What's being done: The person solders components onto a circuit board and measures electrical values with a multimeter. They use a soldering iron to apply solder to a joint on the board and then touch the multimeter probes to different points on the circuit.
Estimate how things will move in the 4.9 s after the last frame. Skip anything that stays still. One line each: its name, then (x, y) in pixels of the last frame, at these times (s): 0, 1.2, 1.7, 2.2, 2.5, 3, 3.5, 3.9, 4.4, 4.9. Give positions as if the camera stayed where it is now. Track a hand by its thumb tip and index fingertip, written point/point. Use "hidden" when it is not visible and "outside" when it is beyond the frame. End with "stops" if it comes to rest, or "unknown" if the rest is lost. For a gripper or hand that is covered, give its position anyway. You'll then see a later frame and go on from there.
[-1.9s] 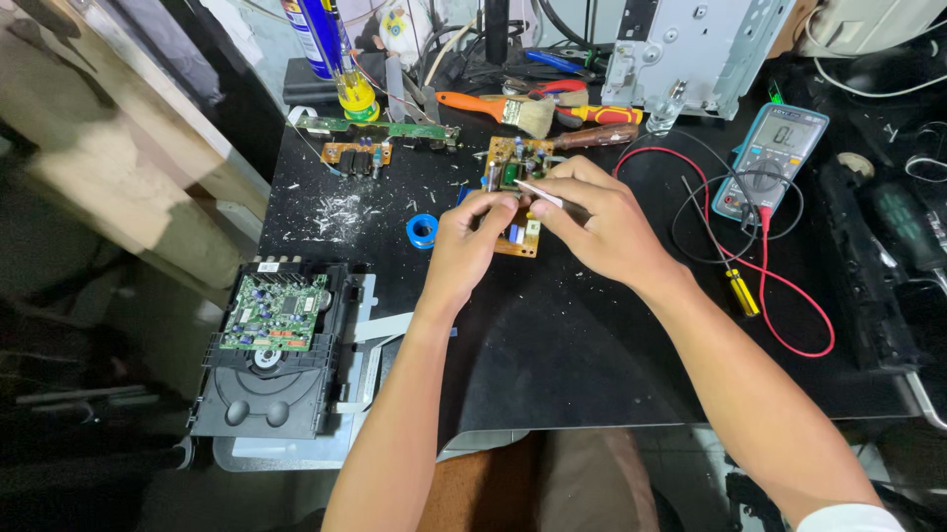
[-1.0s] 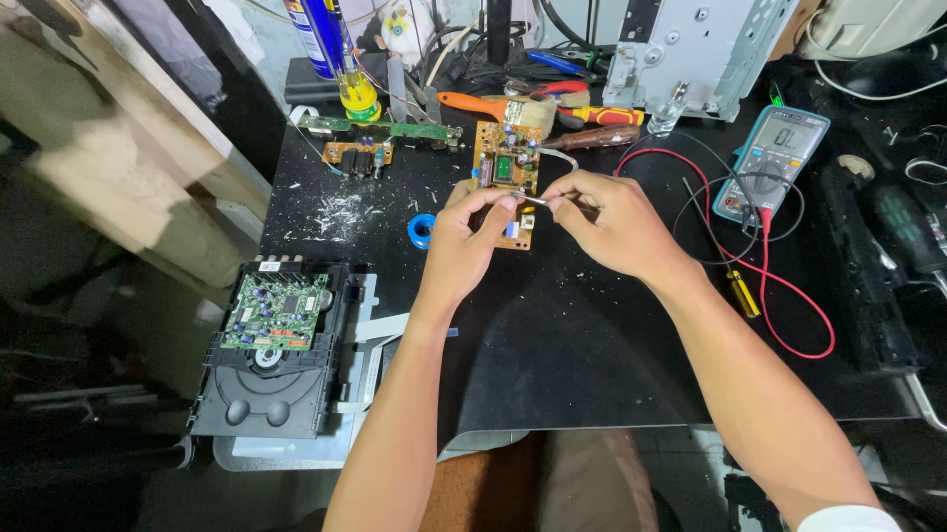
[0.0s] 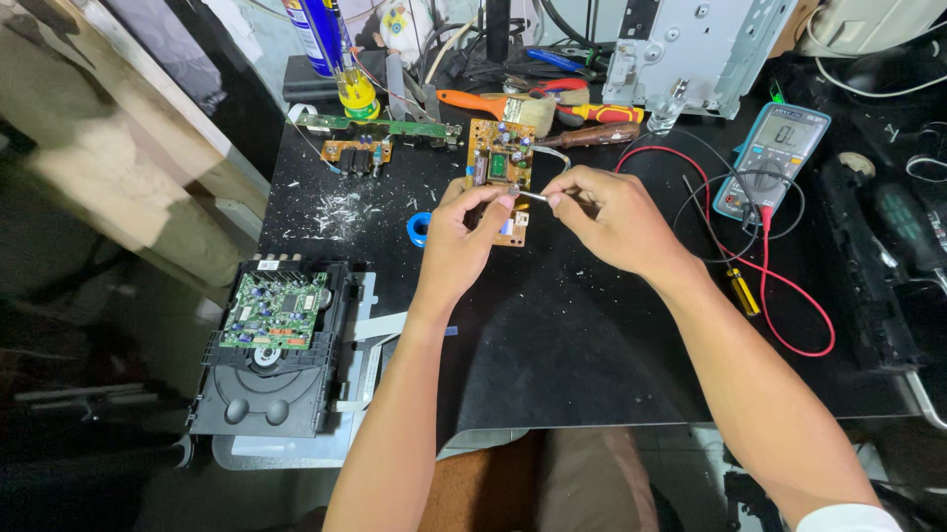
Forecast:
left hand: (507, 202)/(512, 193) (513, 210)/(504, 177) (515, 218)/(481, 144) stops

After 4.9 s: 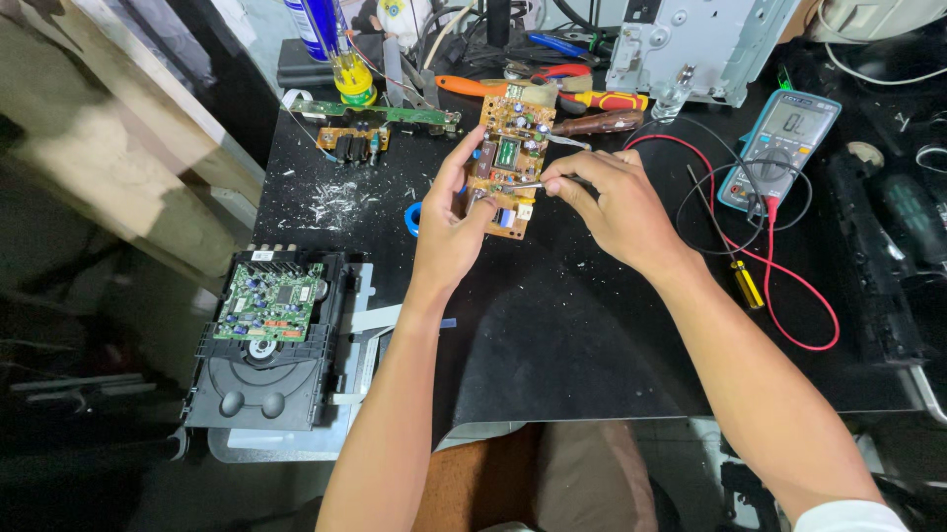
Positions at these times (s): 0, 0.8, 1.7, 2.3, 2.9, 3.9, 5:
brown and green circuit board: (507, 164) (503, 165) (502, 161) (526, 169) (511, 164) (519, 147) (509, 133)
metal tweezers: (534, 185) (530, 187) (577, 180) (563, 174) (558, 166) (567, 161) (619, 117)
left hand: (497, 199)/(480, 128) (503, 201)/(479, 133) (507, 198)/(476, 132) (525, 204)/(499, 144) (509, 200)/(485, 131) (509, 177)/(506, 161) (442, 150)/(499, 131)
right hand: (549, 188)/(551, 179) (546, 191)/(548, 182) (540, 191)/(545, 183) (531, 198)/(534, 185) (537, 185)/(535, 192) (531, 191)/(528, 173) (612, 133)/(621, 115)

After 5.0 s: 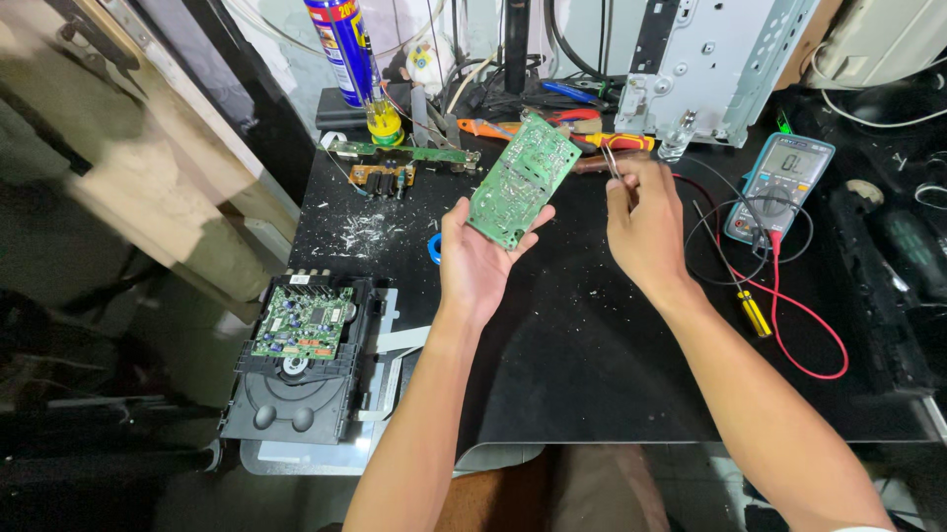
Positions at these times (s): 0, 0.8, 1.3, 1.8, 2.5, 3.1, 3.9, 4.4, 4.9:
brown and green circuit board: (524, 180) (491, 220) (389, 270) (386, 326) (330, 309) (315, 179) (407, 179) (414, 189) (412, 191)
metal tweezers: (614, 167) (518, 301) (552, 251) stops
blue-handled soldering iron: hidden hidden hidden hidden (481, 161) (608, 120) (476, 178) (479, 180) (459, 187)
blue and silver desoldering pump: (458, 302) (458, 302) (458, 302) (458, 302) (458, 302) (458, 302) (458, 302) (457, 286) (440, 283)
left hand: (464, 195)/(515, 179) (428, 230)/(483, 214) (335, 301)/(385, 268) (339, 348)/(382, 323) (291, 334)/(327, 303) (282, 212)/(312, 178) (371, 208)/(399, 185) (377, 214)/(406, 195) (375, 218)/(403, 194)
right hand: (617, 180)/(625, 165) (521, 269)/(522, 252) (535, 205)/(535, 201) (461, 217)/(457, 221) (497, 178)/(498, 164) (618, 121)/(626, 107) (450, 248)/(469, 212) (470, 247)/(466, 205) (464, 248)/(451, 221)

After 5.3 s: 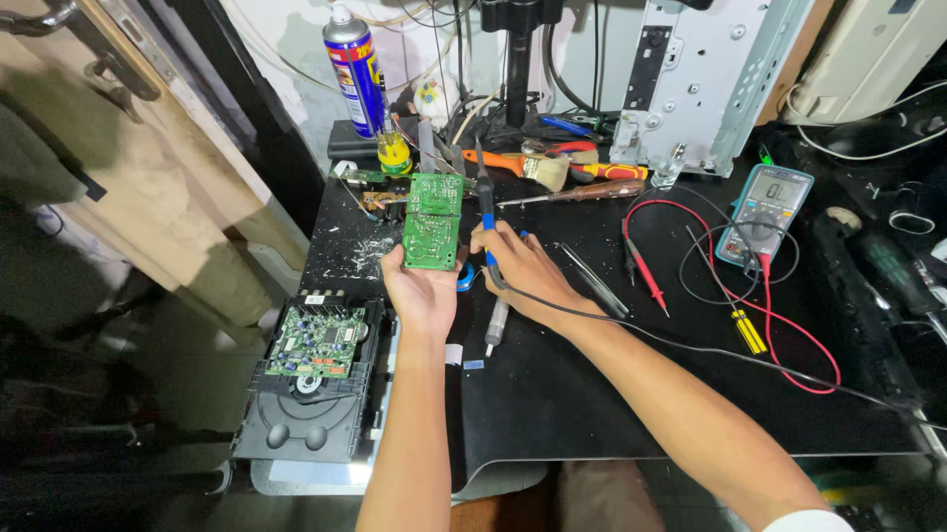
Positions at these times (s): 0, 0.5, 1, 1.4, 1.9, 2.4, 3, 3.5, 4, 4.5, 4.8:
blue-handled soldering iron: (488, 217) (532, 203) (534, 209) (531, 214) (517, 211) (502, 214) (515, 213) (571, 197) (574, 214) stops
right hand: (489, 276)/(478, 248) (477, 257)/(508, 232) (481, 256)/(509, 234) (489, 252)/(513, 233) (476, 267)/(502, 243) (468, 278)/(490, 243) (482, 272)/(501, 241) (601, 197)/(576, 188) (611, 188)/(580, 208) (600, 194)/(574, 213) (600, 194)/(575, 214)

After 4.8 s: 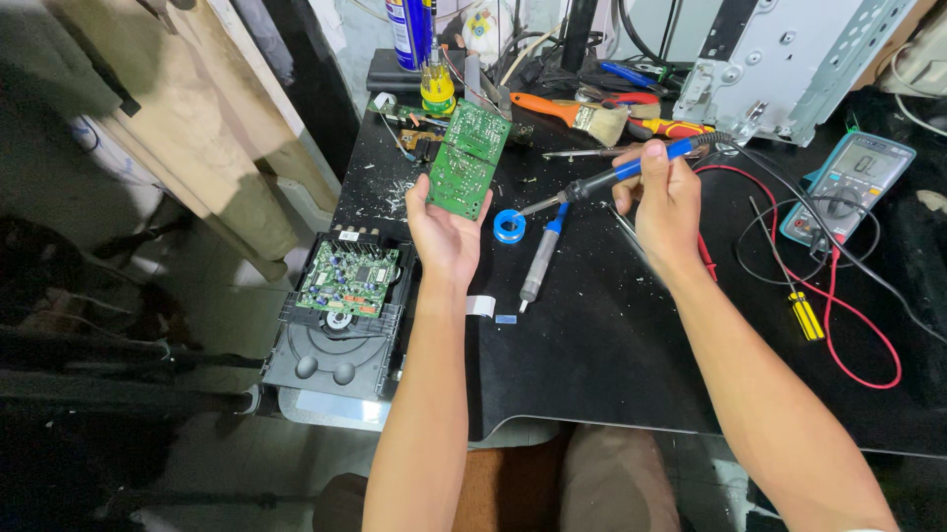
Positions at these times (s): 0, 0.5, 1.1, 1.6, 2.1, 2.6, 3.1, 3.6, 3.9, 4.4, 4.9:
brown and green circuit board: (468, 160) (468, 160) (467, 160) (463, 160) (468, 157) (499, 153) (504, 158) (507, 157) (506, 158) (511, 160) (513, 162)
blue-handled soldering iron: (618, 173) (618, 174) (618, 173) (616, 173) (624, 159) (616, 147) (612, 157) stops
left hand: (420, 178)/(447, 163) (419, 178)/(446, 161) (418, 179)/(446, 161) (414, 179)/(441, 162) (418, 179)/(446, 160) (451, 181)/(485, 163) (457, 188)/(489, 170) (458, 190)/(487, 171) (458, 191)/(487, 171) (464, 191)/(493, 172) (465, 189)/(495, 170)
right hand: (658, 145)/(624, 167) (659, 145)/(624, 168) (658, 146)/(623, 168) (655, 144)/(622, 168) (685, 131)/(637, 152) (677, 126)/(645, 139) (667, 134)/(631, 151) stops

